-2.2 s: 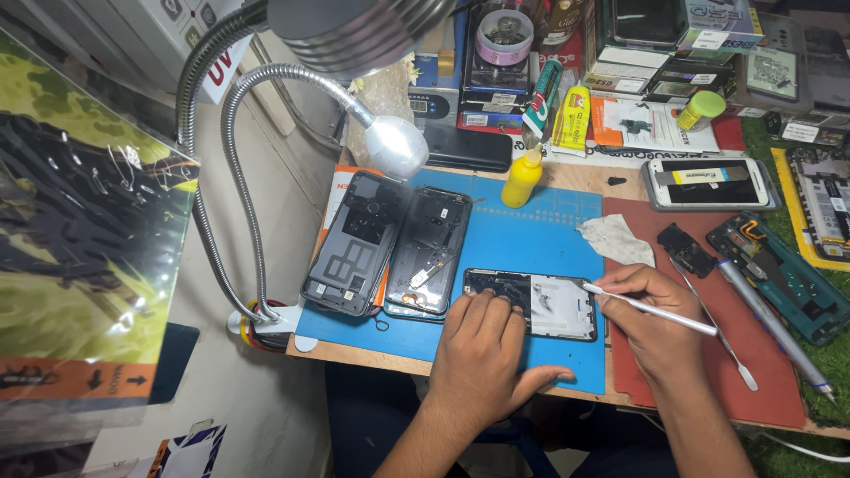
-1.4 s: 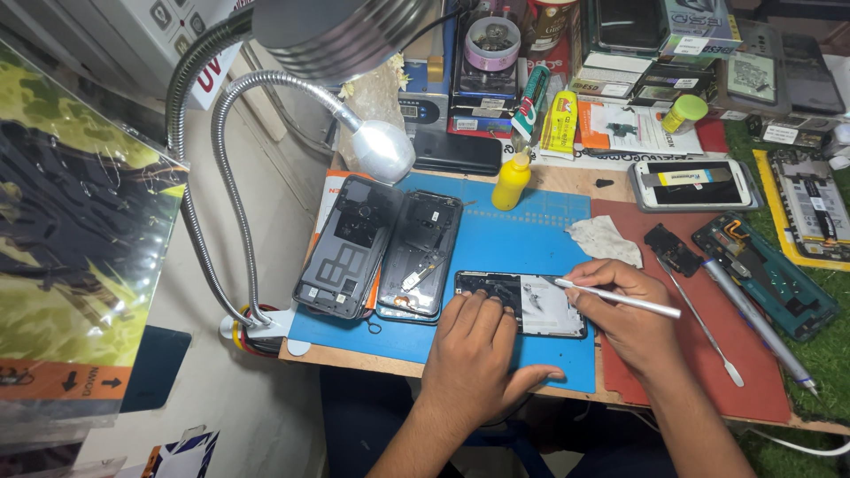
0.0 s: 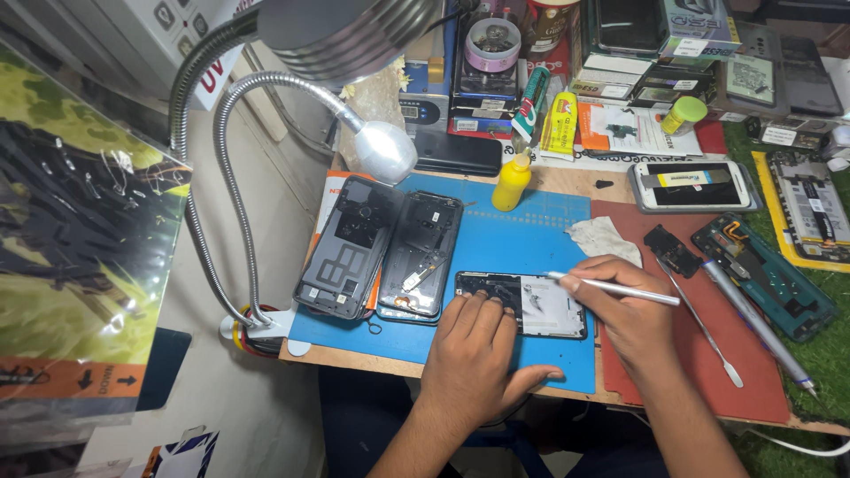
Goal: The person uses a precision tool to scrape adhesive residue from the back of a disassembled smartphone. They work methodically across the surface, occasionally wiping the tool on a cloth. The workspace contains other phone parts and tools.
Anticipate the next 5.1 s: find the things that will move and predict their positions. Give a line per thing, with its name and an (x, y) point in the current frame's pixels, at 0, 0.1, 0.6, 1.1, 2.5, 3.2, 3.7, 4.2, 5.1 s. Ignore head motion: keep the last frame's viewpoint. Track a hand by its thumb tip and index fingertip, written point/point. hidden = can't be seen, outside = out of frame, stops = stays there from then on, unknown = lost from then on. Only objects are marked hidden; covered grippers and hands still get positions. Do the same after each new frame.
silver precision knife: (614, 288) (627, 287) (621, 295) (589, 303) (582, 289) (585, 291) (578, 289) (567, 289) (565, 293)
right hand: (570, 288)/(573, 278) (582, 280)/(582, 272) (608, 275)/(598, 243) (576, 303)/(579, 287) (562, 286)/(559, 283) (566, 285)/(564, 285) (555, 283)/(556, 282) (544, 283)/(546, 280) (541, 284)/(543, 285)

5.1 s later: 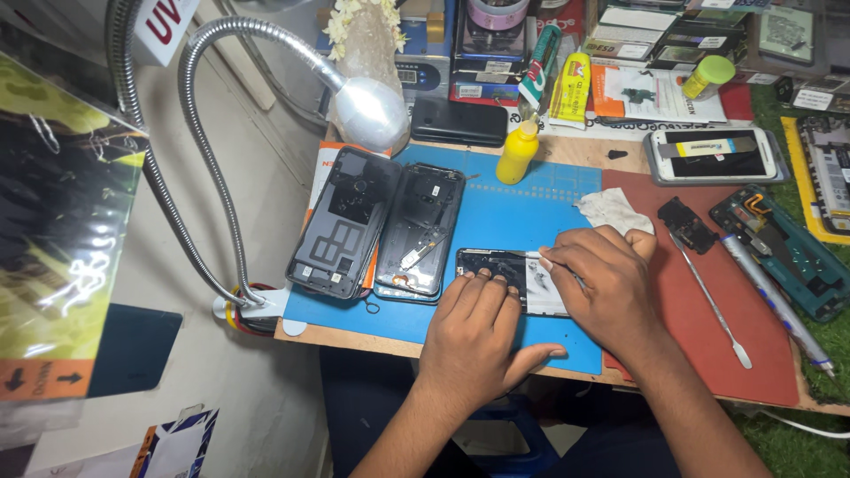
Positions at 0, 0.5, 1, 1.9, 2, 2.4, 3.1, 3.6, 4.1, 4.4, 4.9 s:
silver precision knife: (571, 271) (569, 267) (555, 266) (563, 272) (567, 273) (571, 272) (587, 269) (587, 269) stops
left hand: (566, 356)/(510, 298) (568, 357)/(510, 298) (567, 357)/(510, 298) (565, 356)/(511, 294) (567, 356)/(511, 296) (567, 357)/(511, 295) (565, 354)/(509, 295) (564, 352)/(509, 296) (542, 320)/(508, 295) (516, 266)/(519, 250) (512, 268)/(521, 254)
right hand: (545, 262)/(548, 262) (544, 260)/(548, 258) (533, 260)/(535, 259) (541, 263)/(539, 259) (546, 262)/(548, 260) (549, 264)/(552, 259) (566, 259)/(572, 262) (565, 258)/(573, 263) (574, 254)/(579, 246) (566, 264)/(580, 247) (562, 265)/(576, 253)

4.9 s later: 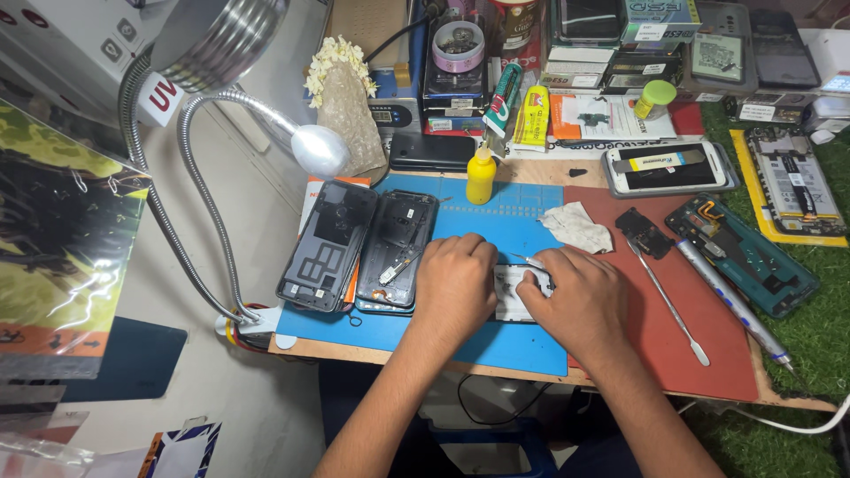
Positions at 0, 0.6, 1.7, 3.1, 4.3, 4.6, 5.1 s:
silver precision knife: (550, 271) (564, 267) (580, 285) (583, 282) (580, 280) (575, 280) (582, 279)
left hand: (481, 280)/(487, 267) (526, 344)/(503, 305) (535, 351)/(506, 300) stops
right hand: (526, 275)/(538, 263) (554, 268)/(555, 254) (563, 276)/(568, 279) (560, 276)/(564, 275) (559, 272)/(558, 268) (552, 272)/(549, 268) (559, 274)/(557, 268)

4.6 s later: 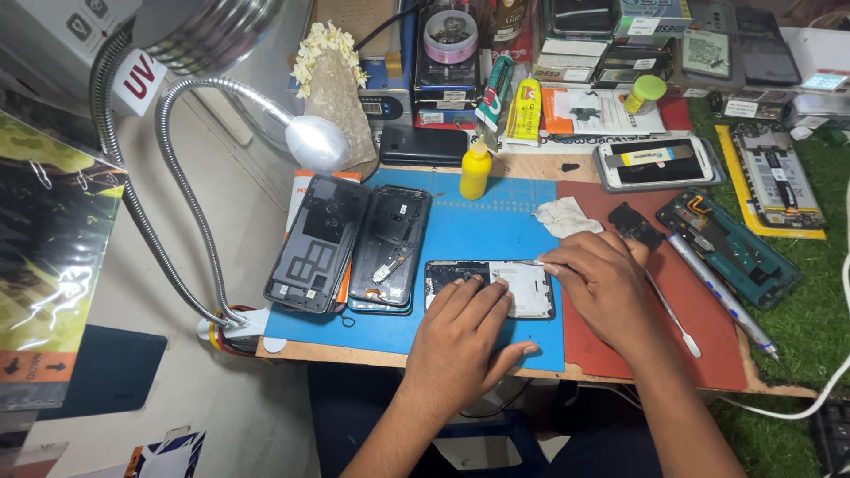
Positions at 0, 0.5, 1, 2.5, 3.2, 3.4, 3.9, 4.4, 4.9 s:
silver precision knife: (574, 275) (581, 275) (572, 275) (577, 258) (624, 265) (640, 281) (569, 299) (557, 292) (558, 286)
left hand: (537, 352)/(504, 299) (533, 350)/(503, 297) (534, 352)/(503, 297) (493, 291)/(506, 270) (505, 273)/(509, 259) (511, 299)/(499, 283) (538, 354)/(510, 304) (534, 348)/(503, 298) (532, 343)/(501, 297)
right hand: (550, 267)/(547, 264) (558, 269)/(556, 263) (549, 268)/(546, 263) (568, 252)/(570, 250) (615, 248)/(627, 231) (619, 252)/(594, 244) (532, 293)/(530, 276) (519, 292)/(515, 275) (516, 278)/(521, 273)

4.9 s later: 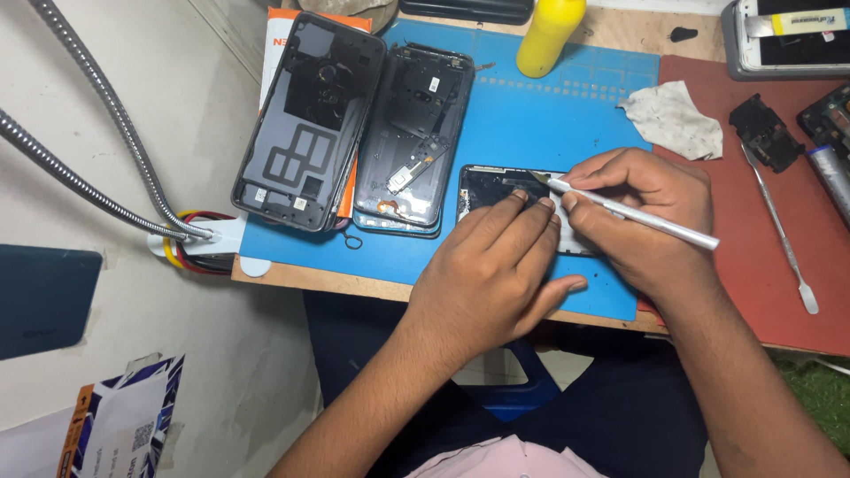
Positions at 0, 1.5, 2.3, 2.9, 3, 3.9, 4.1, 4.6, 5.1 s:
silver precision knife: (627, 212) (636, 207) (615, 209) (600, 215) (609, 215) stops
left hand: (585, 285)/(549, 222) (511, 191)/(511, 181) (501, 254)/(481, 249) (567, 312)/(523, 231) stops
right hand: (569, 197)/(577, 191) (583, 193)/(586, 181) (561, 198)/(562, 187) stops

